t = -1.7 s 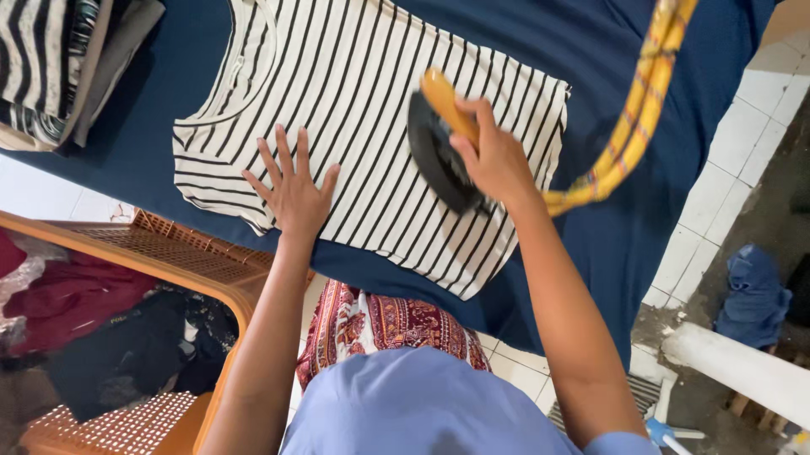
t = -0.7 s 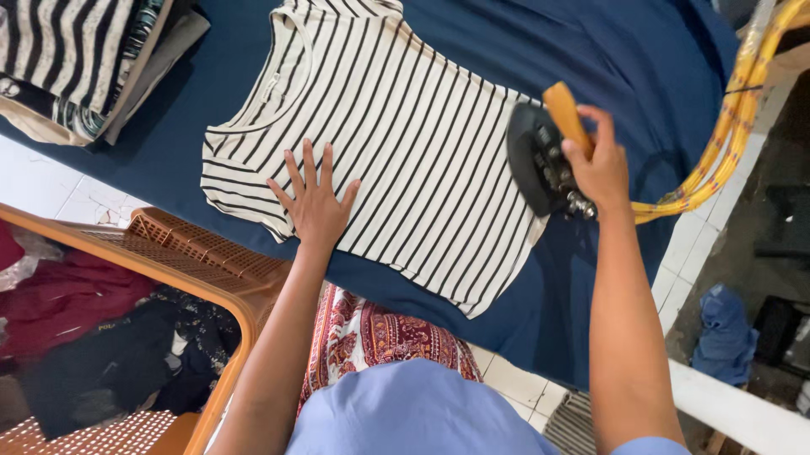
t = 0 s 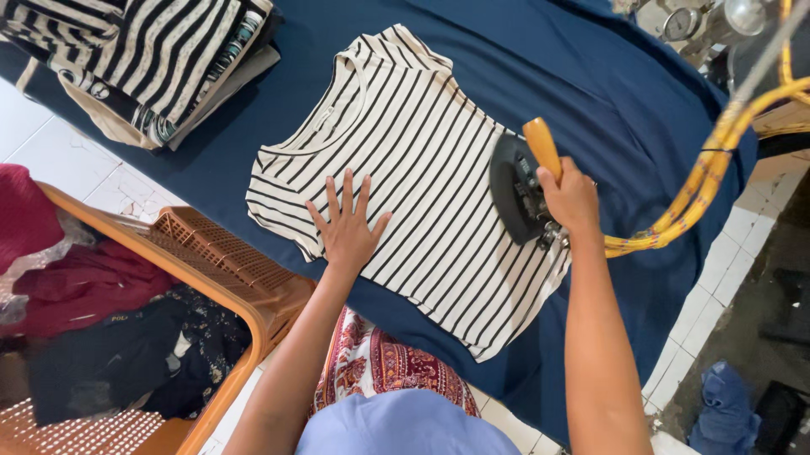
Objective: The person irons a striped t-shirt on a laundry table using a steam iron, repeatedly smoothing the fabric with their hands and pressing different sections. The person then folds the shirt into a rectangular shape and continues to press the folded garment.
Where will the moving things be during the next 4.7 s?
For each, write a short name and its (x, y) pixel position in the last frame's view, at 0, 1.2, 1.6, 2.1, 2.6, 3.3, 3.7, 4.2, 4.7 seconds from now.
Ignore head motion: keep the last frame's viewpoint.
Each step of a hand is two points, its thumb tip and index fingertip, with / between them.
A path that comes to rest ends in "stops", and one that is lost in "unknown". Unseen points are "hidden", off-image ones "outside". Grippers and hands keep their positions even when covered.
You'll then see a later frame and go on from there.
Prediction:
black steam iron with wooden handle and yellow hose: (526, 183) (392, 210) (385, 150) (354, 171) (288, 217) (471, 281) (585, 214) (504, 262) (519, 162)
left hand: (389, 213)/(366, 177) (310, 208)/(281, 175) (296, 204)/(270, 175) (261, 218)/(236, 179) (239, 199)/(231, 181) (363, 185)/(327, 155) (369, 189)/(332, 158) (365, 201)/(328, 169) (337, 192)/(302, 157)
right hand: (541, 167)/(553, 167) (409, 208)/(423, 191) (403, 137)/(423, 121) (380, 163)/(383, 139) (307, 206)/(312, 184) (489, 296)/(485, 260) (608, 212)/(628, 197) (507, 272)/(523, 249) (536, 167)/(558, 151)

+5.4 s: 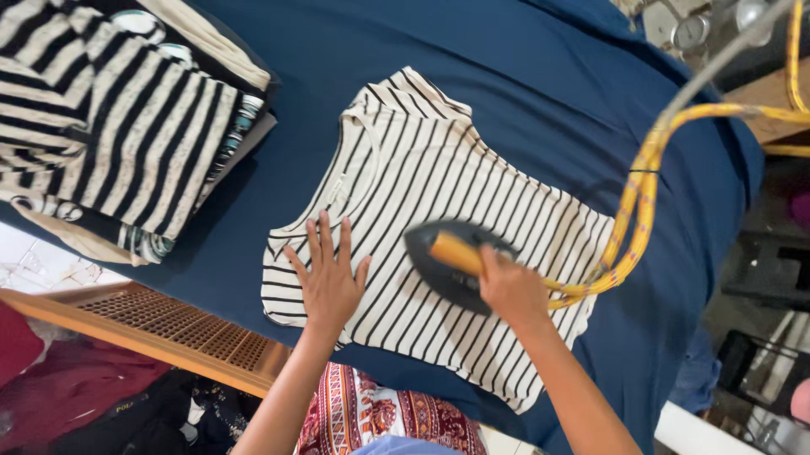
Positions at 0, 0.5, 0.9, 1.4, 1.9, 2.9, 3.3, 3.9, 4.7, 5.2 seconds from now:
white t-shirt with thin black stripes: (437, 246) (437, 246) (437, 246) (437, 246) (437, 246) (708, 16) (500, 174) (488, 176) (454, 224) (467, 233)
black steam iron with wooden handle and yellow hose: (462, 263) (428, 180) (455, 266) (620, 271) (669, 274) stops
left hand: (366, 255)/(343, 217) (370, 257)/(335, 222) (370, 257)/(342, 218) (369, 257)/(337, 217) (418, 113)/(431, 63) outside (337, 202)/(363, 198) (348, 232)/(358, 227) (304, 300)/(315, 294) (299, 314)/(312, 305)
right hand: (481, 270)/(486, 252) (451, 172)/(452, 142) (468, 266)/(463, 242) (635, 270)/(652, 256) (643, 237)/(672, 207) (766, 223)/(792, 214) (589, 311)/(595, 310) (550, 299)/(553, 299) (497, 345)/(529, 331) (523, 376)/(555, 363)

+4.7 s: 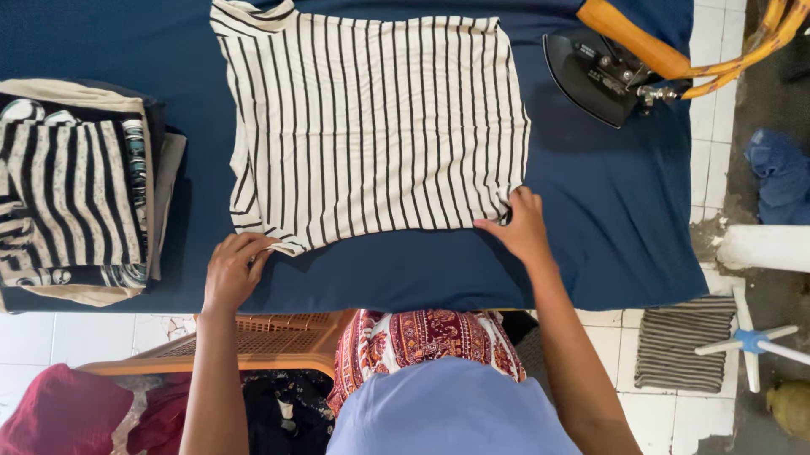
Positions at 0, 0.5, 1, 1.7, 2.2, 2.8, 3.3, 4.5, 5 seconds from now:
black steam iron with wooden handle and yellow hose: (601, 71) (601, 71) (601, 71) (601, 71) (601, 71) (640, 88) (495, 111) (452, 146) (361, 150)
left hand: (269, 251)/(275, 241) (267, 262)/(278, 252) (436, 221)/(432, 178) (546, 215)/(552, 193) (567, 203)/(566, 173) (472, 195)/(468, 186) (445, 216)/(422, 190) (284, 192)/(268, 204) (257, 203)/(253, 217)
right hand: (480, 223)/(505, 195) (515, 239)/(546, 213) (518, 218)/(514, 210) (499, 42)/(505, 25) (555, 36)/outside (667, 79)/(684, 66) (516, 114)/(537, 101) (476, 140)/(484, 121) (373, 143)/(375, 118)

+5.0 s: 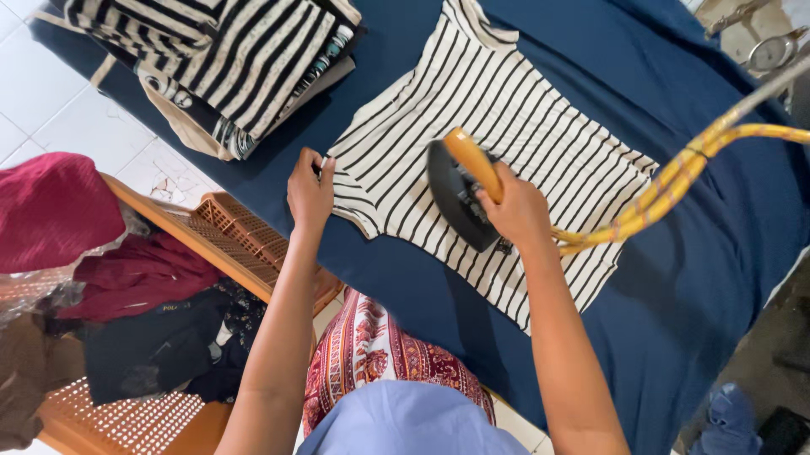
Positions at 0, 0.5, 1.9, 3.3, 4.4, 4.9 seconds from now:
white t-shirt with thin black stripes: (487, 171) (481, 173) (509, 167) (509, 167) (483, 157) (479, 192)
black steam iron with wooden handle and yellow hose: (466, 190) (398, 141) (512, 206) (494, 67) (645, 221) (653, 283)
left hand: (332, 157)/(318, 165) (331, 169)/(318, 171) (387, 151)/(374, 118) (445, 1)/outside (502, 293)/(525, 237) (516, 364)/(541, 353)
right hand: (477, 190)/(493, 171) (416, 138)/(427, 119) (533, 213)/(551, 201) (523, 70)/(532, 45) (672, 232)/(696, 211) (685, 296)/(704, 282)

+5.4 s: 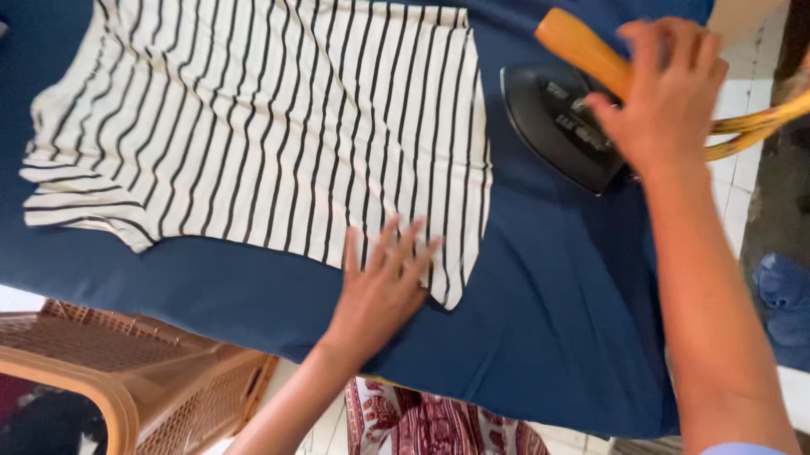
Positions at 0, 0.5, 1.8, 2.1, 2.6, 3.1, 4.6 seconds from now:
white t-shirt with thin black stripes: (272, 126) (307, 168) (420, 138) (443, 119) (441, 150) (427, 151) (409, 141)
black steam iron with wooden handle and yellow hose: (576, 116) (554, 124) hidden (628, 9) (443, 92) (376, 70) (427, 152)
left hand: (419, 293)/(433, 249) (171, 231)/(196, 200) outside outside outside (293, 218)/(259, 228) (251, 146)/(214, 109)
right hand: (591, 95)/(628, 41) (499, 239)/(494, 221) unknown

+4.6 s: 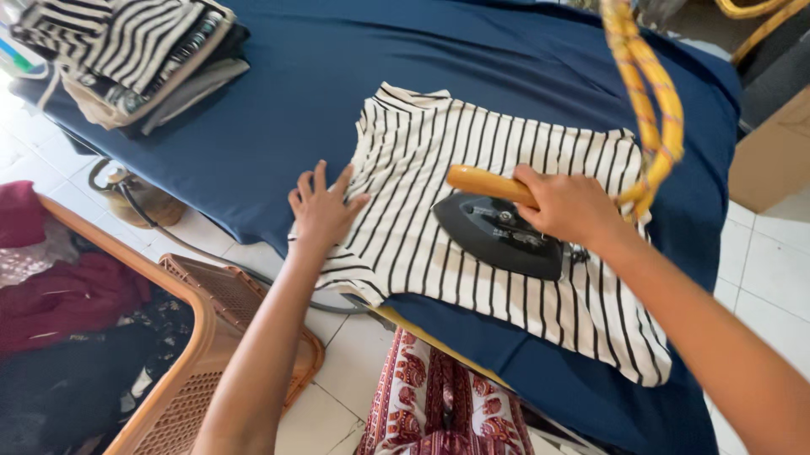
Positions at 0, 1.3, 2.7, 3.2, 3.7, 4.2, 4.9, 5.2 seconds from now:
white t-shirt with thin black stripes: (487, 221) (487, 221) (489, 237) (496, 213) (503, 212) (494, 213) (491, 221) (493, 220)
black steam iron with wooden handle and yellow hose: (502, 227) (515, 147) (444, 141) (437, 118) (443, 140) (447, 120) (445, 146) (437, 120)
left hand: (364, 198)/(346, 168) (333, 212)/(313, 171) (357, 95)/(358, 102) (362, 167)/(345, 169) (357, 160)/(353, 164) (352, 165)/(349, 168) (369, 122)/(357, 125) (355, 112)/(344, 120)
right hand: (521, 207)/(525, 182) (577, 249)/(584, 226) (453, 120)/(441, 96) (450, 99)/(447, 79) (456, 115)/(450, 91) (456, 97)/(451, 78) (452, 126)/(436, 111) (446, 97)/(440, 79)

